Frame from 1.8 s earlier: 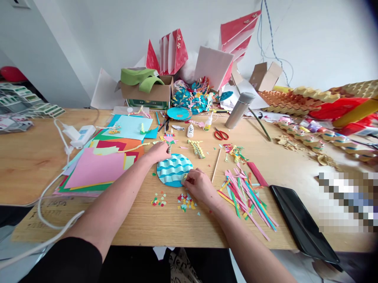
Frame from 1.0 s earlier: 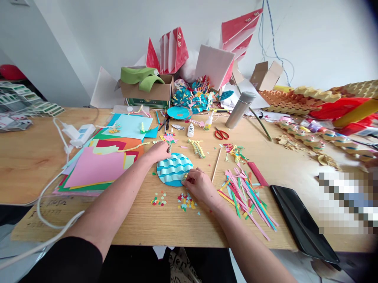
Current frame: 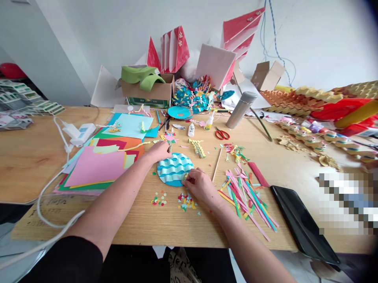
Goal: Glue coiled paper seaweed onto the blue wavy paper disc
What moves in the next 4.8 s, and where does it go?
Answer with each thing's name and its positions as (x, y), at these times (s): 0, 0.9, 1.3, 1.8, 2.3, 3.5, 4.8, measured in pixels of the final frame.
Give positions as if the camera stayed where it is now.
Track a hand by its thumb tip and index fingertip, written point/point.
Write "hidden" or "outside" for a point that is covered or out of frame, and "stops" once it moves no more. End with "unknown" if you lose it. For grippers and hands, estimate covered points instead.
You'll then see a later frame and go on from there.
left hand: (169, 155)/(167, 156) (169, 154)/(168, 155) (169, 155)/(168, 156) (167, 155)/(169, 140) (159, 158)/(164, 146) (152, 167)/(158, 155) (153, 166)/(159, 155)
right hand: (186, 182)/(187, 187) (185, 182)/(187, 187) (185, 182)/(186, 186) (184, 182)/(186, 186) (185, 184)/(185, 184) (201, 170)/(196, 161) (202, 146)/(206, 152)

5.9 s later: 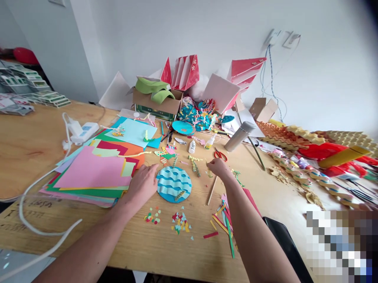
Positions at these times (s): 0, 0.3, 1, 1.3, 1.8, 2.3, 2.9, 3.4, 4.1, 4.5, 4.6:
yellow coiled paper seaweed: (209, 169) (208, 164) (172, 172) (169, 175) (169, 177) (165, 174) (155, 166) (174, 165) (190, 156) stops
left hand: (151, 178)/(158, 166) (153, 173)/(160, 164) (172, 180)/(167, 179) (168, 177)/(165, 178) (169, 182)/(168, 184) (170, 185)/(163, 185) (157, 170)/(155, 172) (178, 176)/(172, 176) (192, 162)/(186, 165) (190, 164)/(184, 166) (188, 165)/(184, 166)
right hand: (210, 166)/(209, 169) (207, 159)/(208, 164) (173, 166)/(175, 172) (172, 169)/(172, 174) (171, 175)/(170, 179) (196, 169)/(194, 173) (204, 176)/(202, 178) (180, 177)/(179, 177) (187, 163)/(190, 165) stops

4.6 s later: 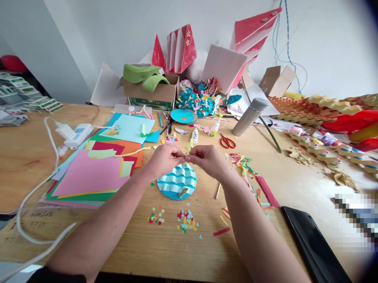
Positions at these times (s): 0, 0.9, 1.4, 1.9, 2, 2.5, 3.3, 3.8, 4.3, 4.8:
yellow coiled paper seaweed: (188, 149) (202, 150) (208, 158) (204, 158) (202, 158) (195, 163) (204, 168) (204, 168) (206, 165) (205, 171)
left hand: (188, 158)/(184, 160) (187, 157)/(186, 158) (181, 169)/(184, 173) (184, 172)/(186, 166) (185, 174)/(186, 165) (183, 170)/(184, 164) (180, 178)/(190, 181) (182, 179)/(192, 180) (187, 174)/(188, 172) (189, 183)/(192, 181)
right hand: (182, 157)/(191, 162) (193, 157)/(199, 164) (198, 162)/(200, 169) (192, 162)/(200, 172) (188, 163)/(199, 173) (183, 166)/(186, 173) (197, 173)/(198, 178) (197, 173)/(201, 181) (195, 168)/(195, 175) (199, 174)/(197, 178)

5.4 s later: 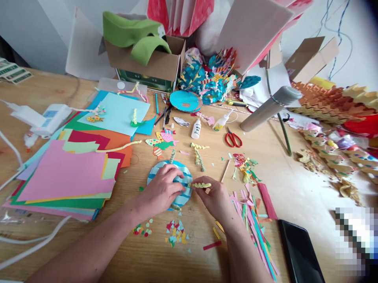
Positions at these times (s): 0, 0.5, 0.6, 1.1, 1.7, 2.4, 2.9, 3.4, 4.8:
yellow coiled paper seaweed: (201, 186) (200, 186) (200, 186) (199, 186) (197, 187) (196, 185) (196, 182) (194, 183) (191, 180)
left hand: (183, 190)/(185, 193) (181, 190)/(185, 193) (181, 190)/(185, 193) (180, 189)/(185, 193) (182, 189)/(184, 193) (183, 183)/(185, 186) (187, 182)/(188, 185) (186, 181)/(187, 186) (185, 179)/(186, 186)

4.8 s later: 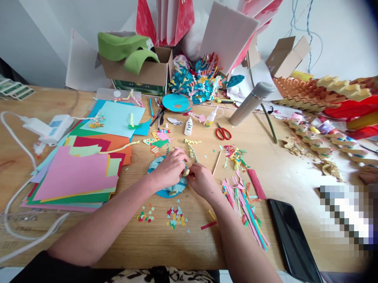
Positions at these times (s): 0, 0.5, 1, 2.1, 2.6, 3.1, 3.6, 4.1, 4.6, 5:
left hand: (181, 171)/(182, 176) (181, 171)/(182, 176) (181, 173)/(182, 177) (178, 171)/(180, 177) (178, 171)/(180, 177) (179, 172)/(180, 176) (175, 171)/(180, 173) (173, 173)/(178, 174) (181, 173)/(183, 174) (178, 171)/(181, 176)

